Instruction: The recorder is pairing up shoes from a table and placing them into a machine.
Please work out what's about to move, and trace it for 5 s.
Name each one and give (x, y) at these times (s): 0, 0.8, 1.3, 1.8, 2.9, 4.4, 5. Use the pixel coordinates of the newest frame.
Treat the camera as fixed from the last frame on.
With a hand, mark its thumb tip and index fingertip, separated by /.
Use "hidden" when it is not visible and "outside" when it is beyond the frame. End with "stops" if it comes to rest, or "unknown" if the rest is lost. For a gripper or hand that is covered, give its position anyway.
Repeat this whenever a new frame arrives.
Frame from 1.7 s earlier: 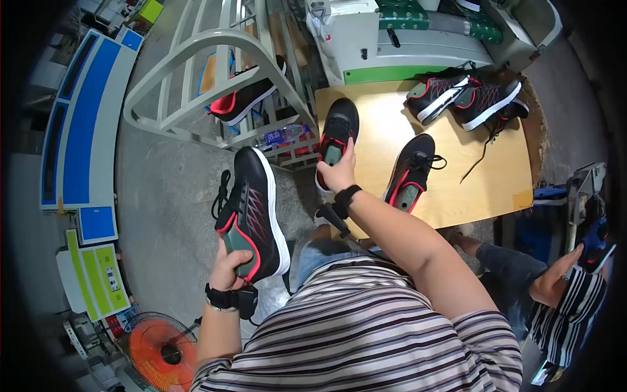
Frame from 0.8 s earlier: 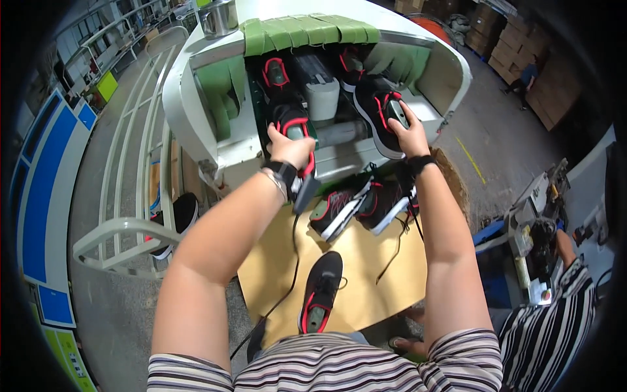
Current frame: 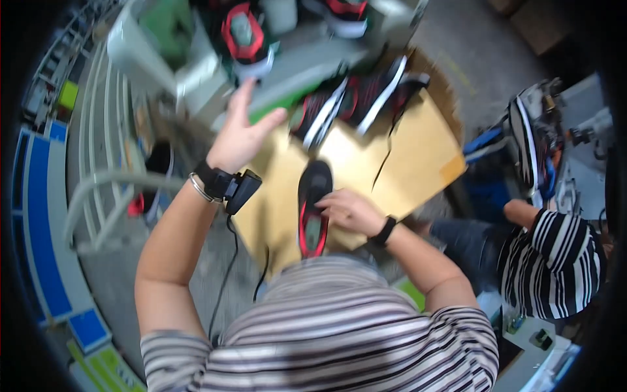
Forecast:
black sneaker with red trim: (315, 208) (263, 222) (251, 194) (241, 206) (249, 197) stops
black sneaker with red trim: (409, 90) (409, 90) (404, 133) (348, 196) (275, 216) (276, 191) (276, 191)
black sneaker with red trim: (375, 95) (375, 95) (375, 95) (375, 95) (394, 111) (310, 210) (306, 210)
left hand: (282, 113)/(249, 78) (266, 245)/(247, 216) (258, 216)/(232, 194) (253, 222)/(226, 200) (274, 231)/(270, 225) (305, 235)/(308, 229) (304, 217)/(308, 204)
right hand: (327, 214)/(321, 206) (367, 141)/(385, 119) (388, 155)/(425, 137) (366, 223)/(351, 209) (362, 126)/(404, 115) (358, 217)/(358, 209) (393, 160)/(407, 135)

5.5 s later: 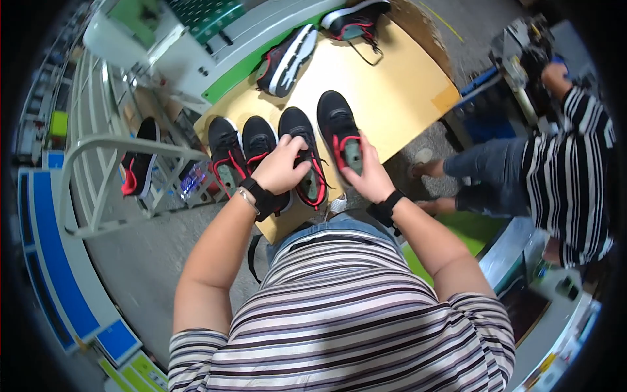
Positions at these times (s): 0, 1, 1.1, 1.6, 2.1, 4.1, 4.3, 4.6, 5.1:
black sneaker with red trim: (341, 135) (351, 126) (344, 125) (331, 120) (362, 136) outside outside outside outside
black sneaker with red trim: hidden hidden hidden hidden hidden hidden (416, 363) (402, 364) (381, 363)
left hand: (302, 162)/(304, 148) (343, 125)/(349, 119) (333, 130)/(338, 122) (324, 123)/(322, 105) (367, 164)/(363, 129) outside outside (277, 81)/(267, 22) (251, 202)/(250, 168)
right hand: (345, 170)/(364, 131) (340, 138)/(342, 132) (339, 143)/(342, 137) (336, 113)/(338, 98) (408, 216)/(408, 217) (339, 139)/(334, 133) (409, 295)/(412, 292) (392, 366)/(388, 379) (378, 363)/(383, 366)

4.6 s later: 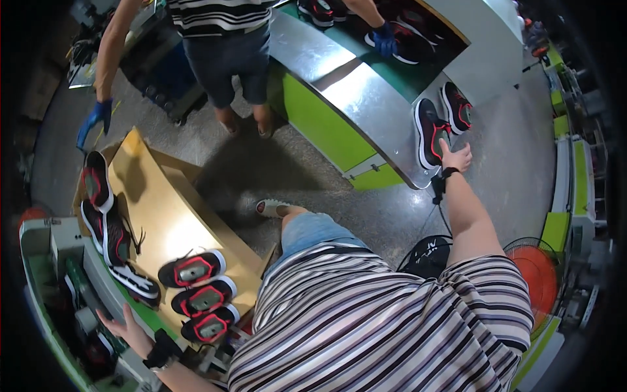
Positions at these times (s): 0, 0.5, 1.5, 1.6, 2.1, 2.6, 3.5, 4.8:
black sneaker with red trim: (192, 269) (192, 269) (118, 351) (114, 356) (142, 286) (172, 262) (180, 260) (152, 280)
black sneaker with red trim: (429, 132) (430, 159) (72, 277) (69, 277) (71, 278) hidden hidden hidden
left hand: (117, 304)/(93, 308) (194, 324)/(184, 317) (128, 361)/(124, 377) (122, 364)/(121, 382) (147, 296)/(135, 309) (161, 276)/(158, 269) (170, 267)/(164, 262) (153, 289)/(145, 294)
right hand: (438, 141)/(460, 142) (433, 160)/(443, 151) (73, 265)/(68, 256) (70, 272)/(63, 257) (126, 267)/(124, 270) (173, 255)/(167, 261) (174, 256)/(177, 253) (157, 217)/(161, 216)

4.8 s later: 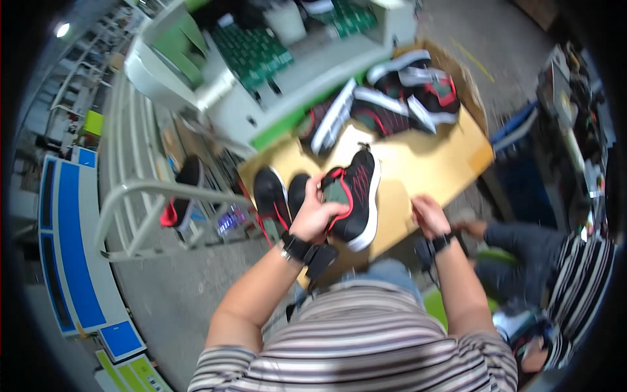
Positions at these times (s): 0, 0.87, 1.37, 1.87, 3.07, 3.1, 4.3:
black sneaker with red trim: (353, 196) (236, 17) (236, 17) (236, 17) hidden hidden hidden
black sneaker with red trim: (436, 95) (437, 88) (452, 184) (445, 208) (398, 221) (396, 222) (371, 241)
black sneaker with red trim: (390, 113) (390, 113) (390, 113) (388, 157) (363, 214) (363, 214) (346, 227)
left hand: (346, 208)/(330, 171) (302, 11)/outside (343, 142)/(361, 110) (407, 176)/(389, 158) (355, 248)/(365, 235) (352, 247)/(365, 234) (334, 229)/(327, 214)
right hand: (412, 196)/(412, 200) (410, 82)/(447, 76) (444, 207)/(466, 182) (427, 241)/(451, 215) (396, 257)/(391, 249) (400, 256)/(393, 247) (378, 255)/(383, 237)

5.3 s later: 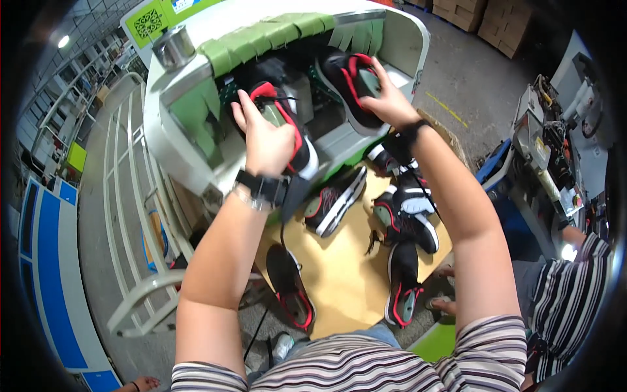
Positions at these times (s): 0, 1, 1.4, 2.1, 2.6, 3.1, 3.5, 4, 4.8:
black sneaker with red trim: (290, 286) (287, 282) (311, 283) (270, 129) (264, 111) (264, 111) (264, 111) hidden hidden
black sneaker with red trim: (279, 122) (249, 101) (240, 95) (240, 95) hidden hidden hidden hidden hidden
black sneaker with red trim: (402, 284) (388, 299) (380, 320) (333, 78) (359, 86) (359, 86) hidden hidden hidden
black sneaker with red trim: (351, 88) (328, 102) (316, 110) hidden hidden hidden hidden hidden hidden
black sneaker with red trim: (404, 223) (404, 223) (404, 223) (404, 223) (404, 223) (404, 223) (404, 223) (404, 223) (367, 285)
black sneaker with red trim: (411, 196) (411, 196) (411, 196) (411, 196) (411, 196) (414, 206) (331, 295) (323, 304) (328, 308)
left hand: (277, 133)/(230, 101) (308, 305)/(273, 287) (306, 311)/(299, 276) (286, 121)/(252, 105) (374, 191)/(363, 166) (407, 235)/(414, 212) (296, 325)/(318, 313) (343, 317)/(321, 293) (331, 327)/(330, 322)
right hand: (354, 106)/(365, 68) (385, 312)/(408, 288) (395, 321)/(408, 296) (341, 81)/(345, 61) (429, 239)/(420, 233) (433, 318)/(432, 312) (383, 304)/(385, 276) (387, 282)/(406, 259) (369, 301)/(365, 284)

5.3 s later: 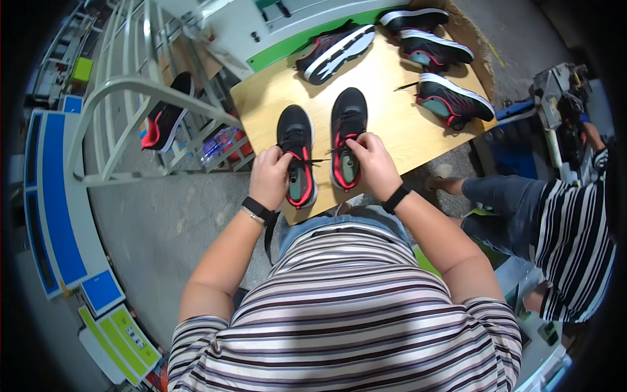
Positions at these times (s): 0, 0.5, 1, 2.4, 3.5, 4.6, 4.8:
black sneaker with red trim: (348, 137) (352, 128) (352, 128) (352, 128) (353, 120) outside outside
black sneaker with red trim: (296, 155) (299, 147) (306, 147) (296, 136) stops
black sneaker with red trim: (454, 100) (454, 100) (450, 107) (445, 134) (438, 143) outside outside
left hand: (285, 167)/(289, 157) (289, 143)/(287, 130) (293, 153)/(291, 132) (421, 181)/(430, 141) (354, 151)/(343, 108) outside outside
right hand: (358, 154)/(350, 140) (424, 114)/(434, 123) (451, 114)/(461, 120) (442, 140)/(447, 141) (422, 166)/(451, 150) outside outside

